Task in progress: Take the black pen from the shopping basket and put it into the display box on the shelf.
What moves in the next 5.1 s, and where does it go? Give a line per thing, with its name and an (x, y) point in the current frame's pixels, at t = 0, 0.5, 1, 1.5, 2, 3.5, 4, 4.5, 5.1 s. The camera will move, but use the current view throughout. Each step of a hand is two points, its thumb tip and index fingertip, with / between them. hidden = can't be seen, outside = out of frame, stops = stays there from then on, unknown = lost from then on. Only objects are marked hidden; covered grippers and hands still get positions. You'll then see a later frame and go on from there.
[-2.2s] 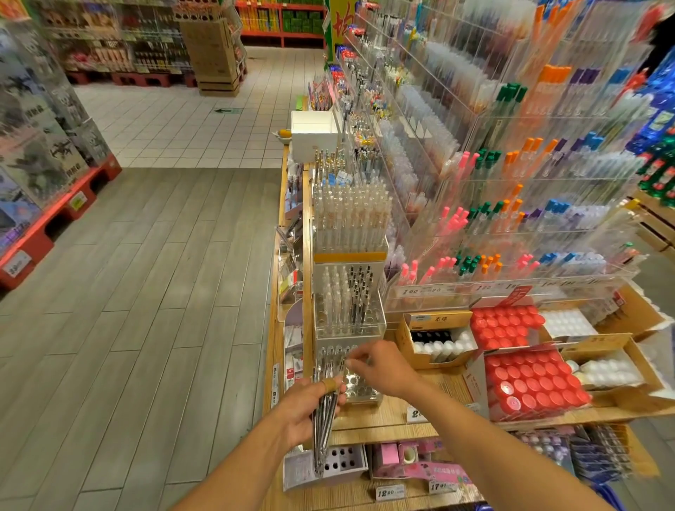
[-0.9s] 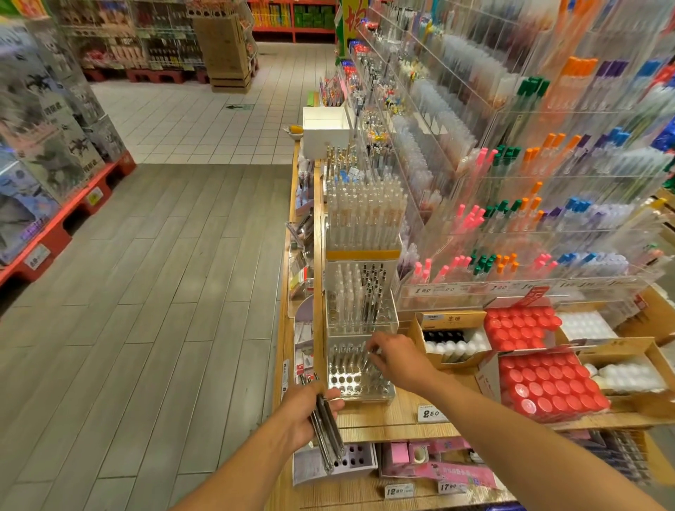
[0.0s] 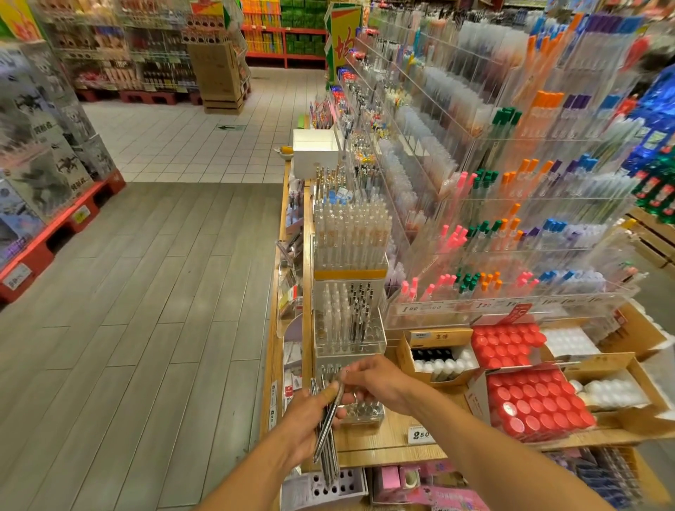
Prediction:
bunch of black and silver pens: (327, 443) (315, 460) (315, 456) (321, 447) (328, 449) (318, 443) (326, 428) hidden hidden
black and silver pen: (329, 419) (366, 380) (358, 392) hidden hidden hidden hidden hidden hidden
black and silver pen: hidden hidden hidden hidden hidden hidden (332, 412) (352, 381) (351, 386)
left hand: (340, 386)/(341, 393) (311, 421)/(317, 420) (321, 413)/(325, 416) (334, 394)/(339, 402) (329, 385)/(336, 398) (332, 398)/(329, 395) (336, 378)/(346, 382) (307, 371)/(319, 390) (310, 359)/(314, 355)
right hand: (340, 377)/(339, 383) (363, 363)/(360, 359) (358, 379)/(356, 375) (349, 382)/(342, 378) (348, 367)/(347, 367) (344, 374)/(342, 369) (336, 367)/(336, 376) (355, 365)/(357, 369) (351, 376)/(353, 380)

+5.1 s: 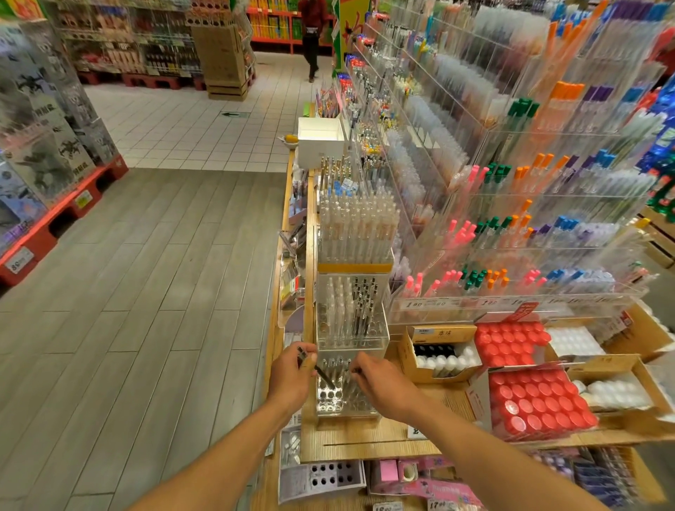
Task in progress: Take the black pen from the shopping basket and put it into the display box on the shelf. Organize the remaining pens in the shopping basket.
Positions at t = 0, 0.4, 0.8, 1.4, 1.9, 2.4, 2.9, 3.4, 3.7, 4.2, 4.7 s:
left hand: (312, 353)/(316, 349) (329, 378)/(337, 363) (333, 381)/(340, 367) (339, 381)/(344, 372) (357, 413)/(361, 420) (494, 492)/outside outside outside outside outside outside
right hand: (353, 371)/(355, 375) (349, 383)/(350, 382) (348, 382)/(346, 376) (358, 392)/(351, 370) (418, 413)/(417, 402) outside outside outside outside outside outside

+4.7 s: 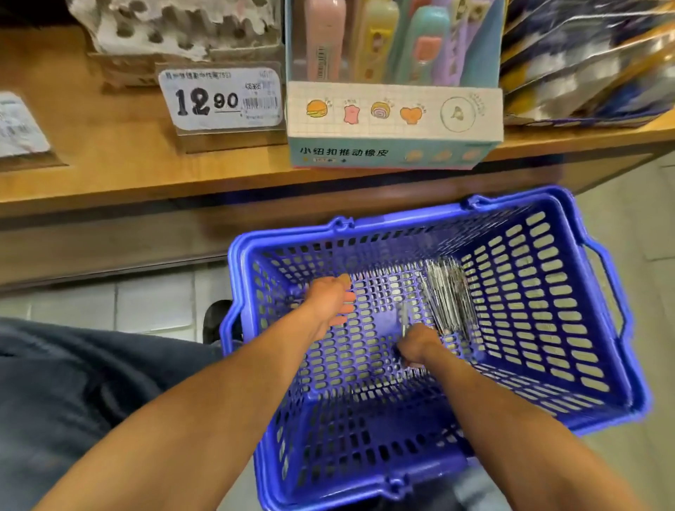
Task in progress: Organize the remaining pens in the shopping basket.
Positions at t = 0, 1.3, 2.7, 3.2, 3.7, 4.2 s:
large bunch of black and silver pens: (447, 298) (447, 298) (447, 298) (343, 329) (347, 331) (339, 335)
black and silver pen: (404, 325) (340, 328) (345, 328) hidden hidden hidden
left hand: (346, 277)/(350, 286) (355, 287)/(349, 295) (358, 290)/(355, 298) (360, 291)/(341, 293) (347, 296)/(340, 304) (355, 285)/(342, 302)
right hand: (400, 342)/(406, 350) (375, 319)/(379, 325) (421, 316)/(434, 320) (354, 338)/(364, 332) (427, 324)/(437, 315) (370, 344)/(370, 338)

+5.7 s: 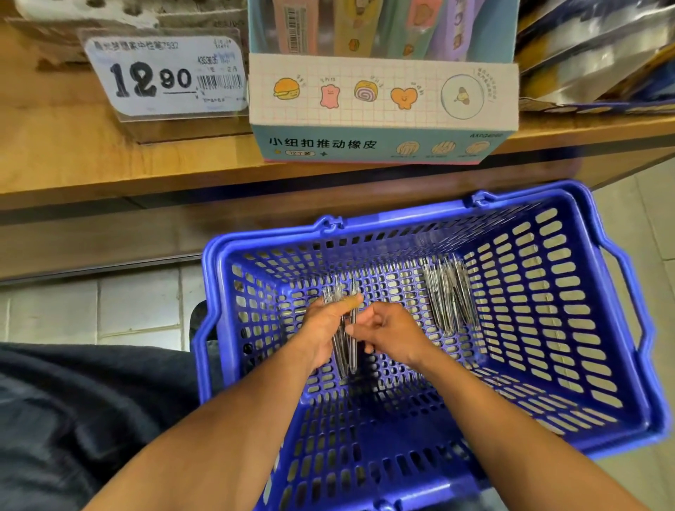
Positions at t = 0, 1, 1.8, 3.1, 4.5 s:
left hand: (368, 293)/(339, 295) (355, 302)/(362, 304) (358, 308)/(349, 308) (366, 283)/(353, 291) (359, 307)/(347, 306)
right hand: (346, 330)/(356, 327) (427, 308)/(440, 299) (348, 324)/(354, 323) (345, 328)/(356, 325) (341, 343)/(348, 334)

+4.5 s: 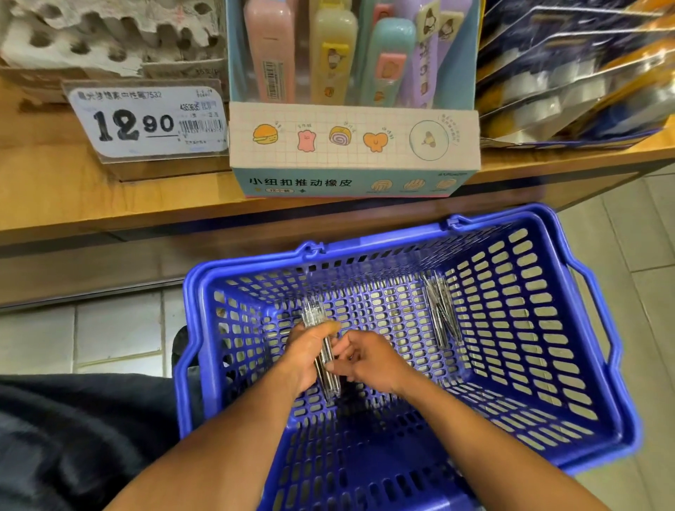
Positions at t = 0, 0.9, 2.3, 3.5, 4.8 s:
left hand: (344, 327)/(333, 325) (343, 320)/(336, 326) (356, 344)/(329, 336) (353, 341)/(326, 337) (358, 335)/(325, 333)
right hand: (327, 365)/(334, 355) (377, 339)/(377, 334) (388, 347)/(392, 350) (442, 331)/(445, 326) (441, 323)/(447, 312)

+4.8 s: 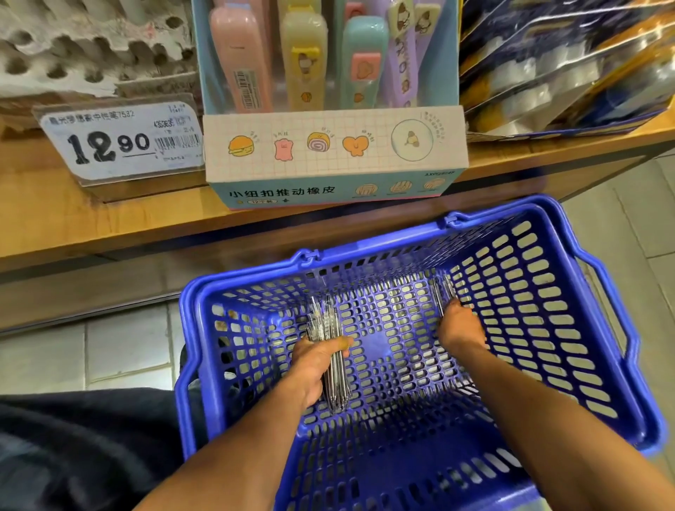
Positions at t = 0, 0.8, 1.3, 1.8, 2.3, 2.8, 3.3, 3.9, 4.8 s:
large bunch of black and silver pens: (329, 352) (328, 350) (328, 351) (329, 361) (337, 346) (313, 394) hidden hidden hidden
black and silver pen: hidden hidden hidden hidden (447, 337) (474, 440) hidden hidden hidden
left hand: (362, 339)/(330, 338) (356, 326)/(336, 334) (353, 332)/(333, 338) (363, 345)/(333, 344) (375, 341)/(354, 339) (372, 410)/(336, 376) unknown
right hand: (449, 322)/(455, 310) (337, 353)/(343, 344) (436, 300)/(444, 284) (445, 317)/(448, 309) (432, 304)/(454, 307) (482, 376)/(503, 415) unknown

